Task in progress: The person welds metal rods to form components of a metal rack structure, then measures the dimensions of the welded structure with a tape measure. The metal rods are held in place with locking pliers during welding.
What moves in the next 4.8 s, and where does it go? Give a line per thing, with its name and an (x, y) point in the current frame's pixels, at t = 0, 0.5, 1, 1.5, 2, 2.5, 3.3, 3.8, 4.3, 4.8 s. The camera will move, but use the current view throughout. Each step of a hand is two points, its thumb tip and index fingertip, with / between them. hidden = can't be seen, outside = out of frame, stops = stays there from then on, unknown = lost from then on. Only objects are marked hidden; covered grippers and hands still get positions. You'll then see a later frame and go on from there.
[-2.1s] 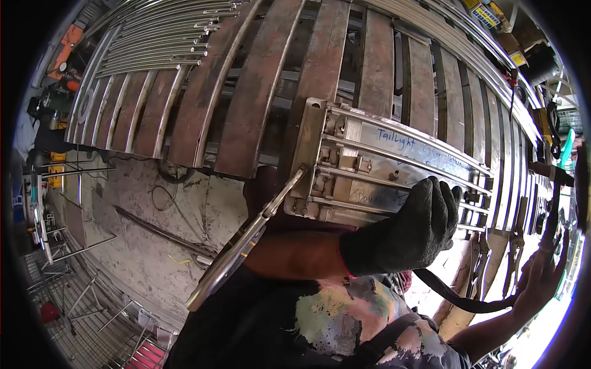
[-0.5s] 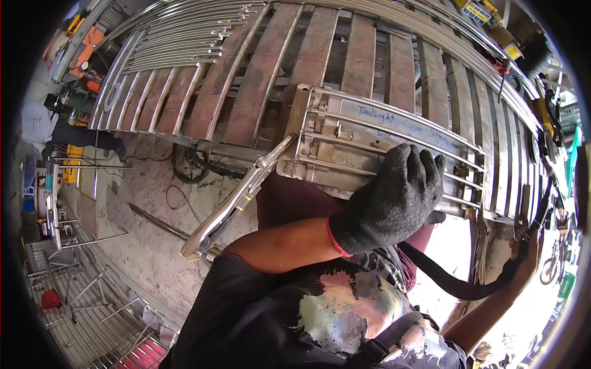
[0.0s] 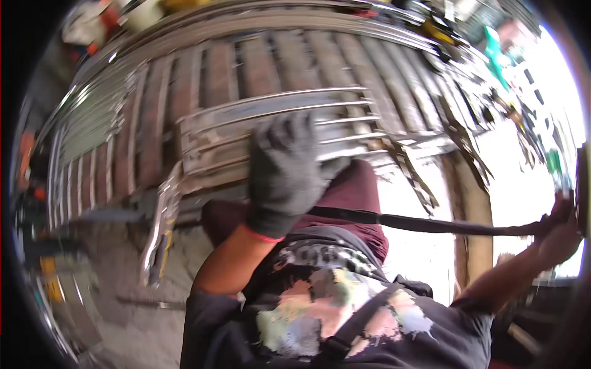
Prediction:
black TIG welding torch with cable: (561, 201) (436, 107) (94, 196) hidden (117, 40) (170, 60) (190, 85) (193, 84) stops
left hand: (344, 156)/(306, 109) (415, 227)/(423, 162) (242, 276)/(228, 236) unknown
right hand: (547, 181)/(557, 164) (453, 198)/(485, 141) (389, 199)/(427, 115) (413, 71)/(414, 63) (395, 72)/(399, 64) (396, 72)/(401, 63) (398, 69)/(400, 60) (393, 75)/(396, 68) stops

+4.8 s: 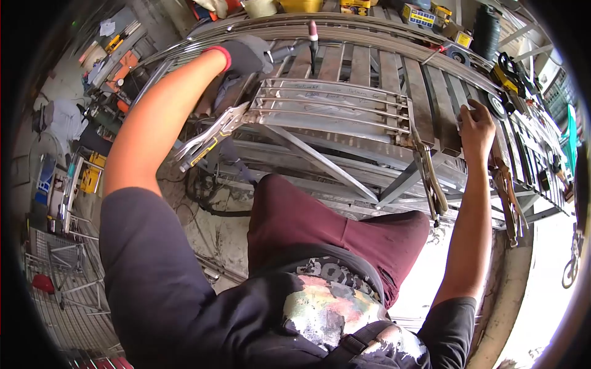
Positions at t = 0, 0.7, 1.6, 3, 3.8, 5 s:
black TIG welding torch with cable: (280, 54) (254, 41) hidden (404, 76) (404, 70) (402, 76)
left hand: (269, 68)/(258, 61) (129, 73)/(130, 50) (397, 33)/(413, 15) (403, 70)/(399, 77) (402, 74)/(397, 81) (384, 72)/(385, 69)
right hand: (464, 107)/(468, 101) outside unknown

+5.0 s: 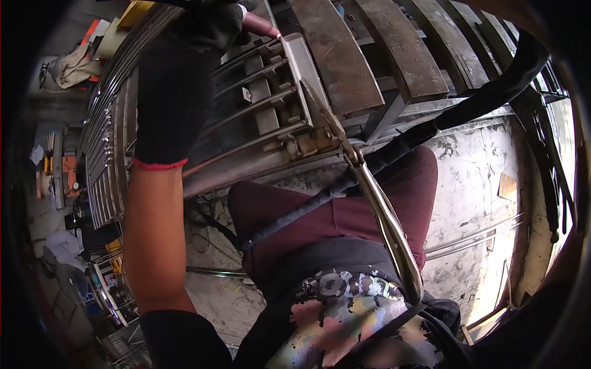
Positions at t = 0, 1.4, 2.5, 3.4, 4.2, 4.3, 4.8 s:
black TIG welding torch with cable: (248, 17) (247, 19) outside outside outside outside outside
left hand: (218, 33)/(225, 20) (263, 14)/(270, 20) (235, 3)/(266, 23) (238, 6)/(264, 19) (256, 26)/(282, 48) (264, 29)/(281, 46) (263, 24)/(281, 46)

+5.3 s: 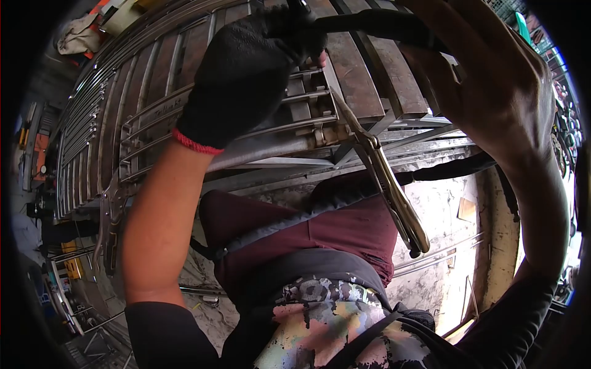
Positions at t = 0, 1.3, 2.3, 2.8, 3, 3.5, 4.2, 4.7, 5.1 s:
black TIG welding torch with cable: (377, 22) (379, 28) (376, 27) (378, 26) (379, 28) (381, 26) (385, 35) (394, 48) (395, 50)
left hand: (320, 41)/(314, 56) (324, 38)/(326, 40) (318, 39)/(317, 32) (319, 36)/(317, 31) (311, 52)/(319, 48) (310, 30)/(322, 42) (318, 40)/(326, 63) (335, 53)/(333, 70) (333, 55)/(332, 65)
right hand: (401, 38)/outside (408, 49)/outside (406, 45)/outside (411, 42)/outside (411, 44)/outside (411, 40)/outside (427, 66)/(424, 4) (429, 81)/(430, 20) (429, 85)/(431, 25)

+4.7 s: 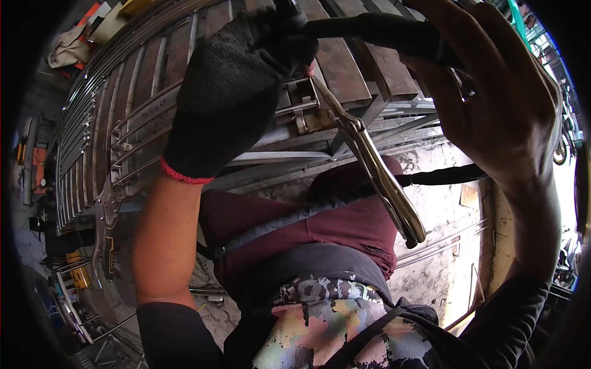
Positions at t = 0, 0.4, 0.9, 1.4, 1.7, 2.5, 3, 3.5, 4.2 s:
black TIG welding torch with cable: (374, 27) (376, 28) (374, 28) (374, 29) (374, 29) (372, 29) (372, 29) (380, 11) (390, 49)
left hand: (313, 38)/(314, 57) (311, 40)/(312, 52) (309, 37)/(308, 37) (305, 40)/(309, 39) (317, 33)/(309, 36) (299, 40)/(304, 34) (295, 40)/(299, 35) (298, 27)/(307, 36) (312, 55)/(316, 64)
right hand: (415, 59)/outside (416, 62)/outside (416, 64)/outside (415, 68)/(406, 2) (418, 69)/(407, 3) (416, 68)/(403, 5) (419, 72)/(404, 7) (431, 73)/(419, 5) (439, 85)/(429, 20)

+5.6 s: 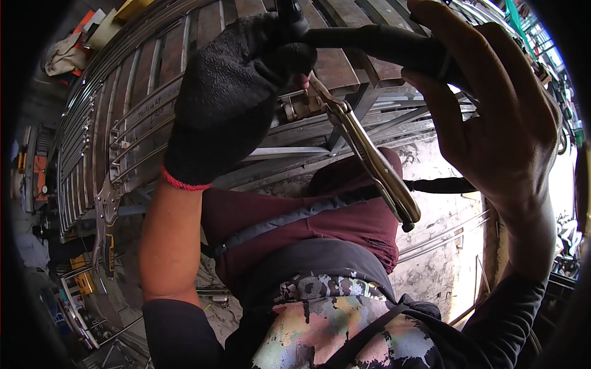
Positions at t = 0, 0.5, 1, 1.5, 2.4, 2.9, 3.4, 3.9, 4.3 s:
black TIG welding torch with cable: (379, 41) (382, 42) (383, 42) (386, 44) (388, 47) (452, 9) (417, 3) (398, 20) (409, 28)
left hand: (312, 47)/(305, 57) (314, 54)/(307, 45) (317, 50)/(311, 55) (313, 46)/(312, 59) (314, 55)/(310, 57) (272, 45)/(267, 14) (215, 219)/(203, 171) (200, 265)/(198, 243) (353, 170)/(357, 140)

